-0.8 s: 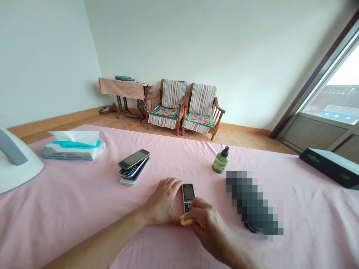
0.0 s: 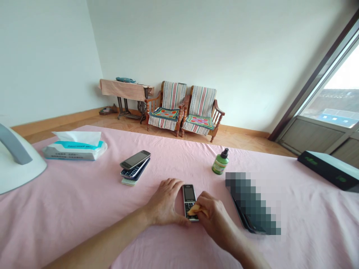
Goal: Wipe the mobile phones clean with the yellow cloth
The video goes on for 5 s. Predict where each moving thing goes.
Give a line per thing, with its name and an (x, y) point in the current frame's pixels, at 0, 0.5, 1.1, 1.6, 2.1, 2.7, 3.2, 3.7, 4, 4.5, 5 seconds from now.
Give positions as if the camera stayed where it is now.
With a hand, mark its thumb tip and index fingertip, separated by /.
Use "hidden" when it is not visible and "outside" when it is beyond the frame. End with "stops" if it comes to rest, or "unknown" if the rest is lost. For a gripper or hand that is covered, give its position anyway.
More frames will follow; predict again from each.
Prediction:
yellow cloth: (196, 211) (190, 186) (189, 187) (193, 217) (187, 207) (196, 210) (193, 210) (205, 203) (203, 204) (199, 207) (196, 208)
silver and black keypad phone: (190, 202) (189, 204) (189, 204) (188, 204) (187, 203) (187, 203) (188, 204) (188, 190) stops
left hand: (191, 225)/(188, 186) (191, 226)/(187, 187) (191, 227)/(187, 188) (190, 225)/(188, 186) (187, 224)/(188, 187) (190, 225)/(188, 186) (190, 226)/(188, 186) (191, 225)/(187, 181) (191, 211)/(193, 211) (193, 208)/(194, 204) (185, 190)/(184, 193)
right hand: (203, 213)/(195, 216) (196, 187)/(190, 191) (195, 187)/(189, 192) (197, 219)/(190, 226) (193, 206)/(186, 211) (195, 212)/(191, 215) (195, 212)/(187, 207) (199, 201)/(198, 202) (197, 199)/(199, 204) (190, 208)/(191, 209) (197, 201)/(193, 203)

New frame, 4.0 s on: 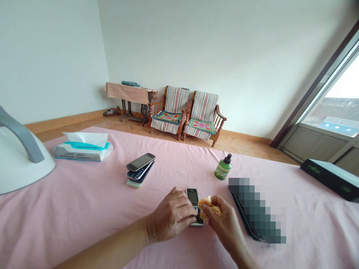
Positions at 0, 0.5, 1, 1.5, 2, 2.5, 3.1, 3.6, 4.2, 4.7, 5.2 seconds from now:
yellow cloth: (208, 208) (204, 211) (201, 211) (199, 215) (199, 215) (197, 216) (196, 214) (194, 213) (194, 212) (193, 210) (198, 209)
left hand: (196, 215)/(198, 215) (198, 211)/(198, 208) (190, 193)/(189, 196) (200, 218)/(201, 201) (193, 202)/(193, 204) (187, 203)/(190, 216) (180, 203)/(188, 210) (179, 187)/(189, 187) (197, 197)/(197, 209) (194, 197)/(195, 201) (199, 217)/(195, 194)
right hand: (202, 203)/(203, 208) (195, 212)/(195, 213) (203, 205)/(197, 207) (206, 203)/(202, 207) (207, 206)/(207, 208) (214, 199)/(209, 194) (220, 199)/(215, 197) (210, 207)/(208, 211) (199, 216)/(192, 213) (194, 216)/(190, 199) (206, 217)/(193, 211)

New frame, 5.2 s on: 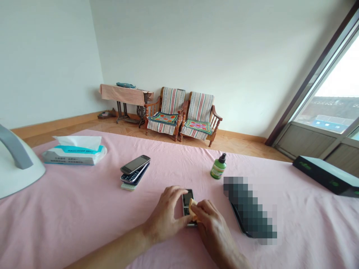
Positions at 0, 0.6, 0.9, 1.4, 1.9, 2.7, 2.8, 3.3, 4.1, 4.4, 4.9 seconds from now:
yellow cloth: (193, 209) (192, 221) (188, 215) (192, 224) (192, 221) (190, 218) (190, 219) (193, 228) (193, 226) (198, 224) (198, 224)
left hand: (194, 218)/(190, 195) (191, 234)/(188, 189) (189, 231)/(187, 190) (189, 232)/(188, 190) (191, 231)/(188, 190) (190, 231)/(189, 190) (190, 231)/(188, 190) (190, 231)/(188, 190) (189, 233)/(187, 190) stops
right hand: (201, 217)/(188, 212) (197, 223)/(189, 229) (197, 224)/(186, 227) (197, 226)/(187, 226) (195, 223)/(187, 226) (195, 221)/(184, 224) (195, 222)/(184, 225) (194, 224)/(184, 227) (196, 225)/(186, 228) (198, 223)/(190, 226) (198, 224)/(190, 229)

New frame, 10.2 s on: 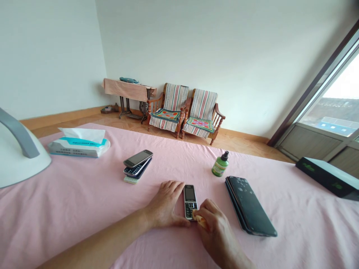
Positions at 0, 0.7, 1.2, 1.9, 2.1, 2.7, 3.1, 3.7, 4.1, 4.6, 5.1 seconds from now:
yellow cloth: (199, 218) (198, 218) (197, 215) (199, 213) (200, 216) (201, 216) (200, 215) (193, 222) (193, 223) (200, 224) (201, 224)
right hand: (204, 221)/(193, 222) (203, 222)/(192, 222) (203, 221)/(192, 221) (205, 219)/(193, 217) (206, 220)/(195, 220) (205, 219)/(197, 222) (206, 220)/(195, 220) (198, 225)/(188, 228) (199, 226)/(190, 231) (203, 227)/(195, 230) (201, 224)/(194, 230)

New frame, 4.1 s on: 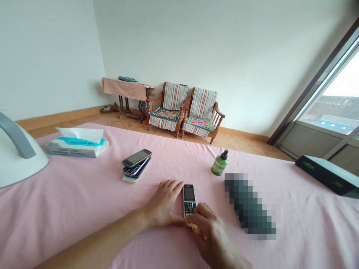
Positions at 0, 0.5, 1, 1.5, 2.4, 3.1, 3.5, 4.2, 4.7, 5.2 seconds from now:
yellow cloth: (192, 223) (199, 224) (200, 224) (192, 223) (204, 208) (201, 214) (195, 199) (193, 187) (183, 198) (174, 215)
silver and black keypad phone: (190, 202) (190, 202) (190, 202) (190, 202) (188, 200) (181, 194) (177, 199) (178, 199) (178, 197) (181, 196)
left hand: (191, 226)/(188, 185) (191, 226)/(188, 185) (191, 226)/(188, 185) (191, 225)/(189, 185) (188, 226)/(190, 193) (179, 198)/(179, 202) (173, 206)/(178, 210) (173, 207)/(181, 206) (176, 206)/(180, 208) (177, 208)/(177, 214)
right hand: (199, 227)/(189, 231) (202, 227)/(195, 231) (201, 224)/(194, 230) (196, 222)/(187, 227) (199, 209)/(193, 213) (201, 202)/(194, 203) (196, 191)/(189, 188) (195, 193)/(185, 186) (186, 201)/(176, 195) (179, 212)/(167, 207)

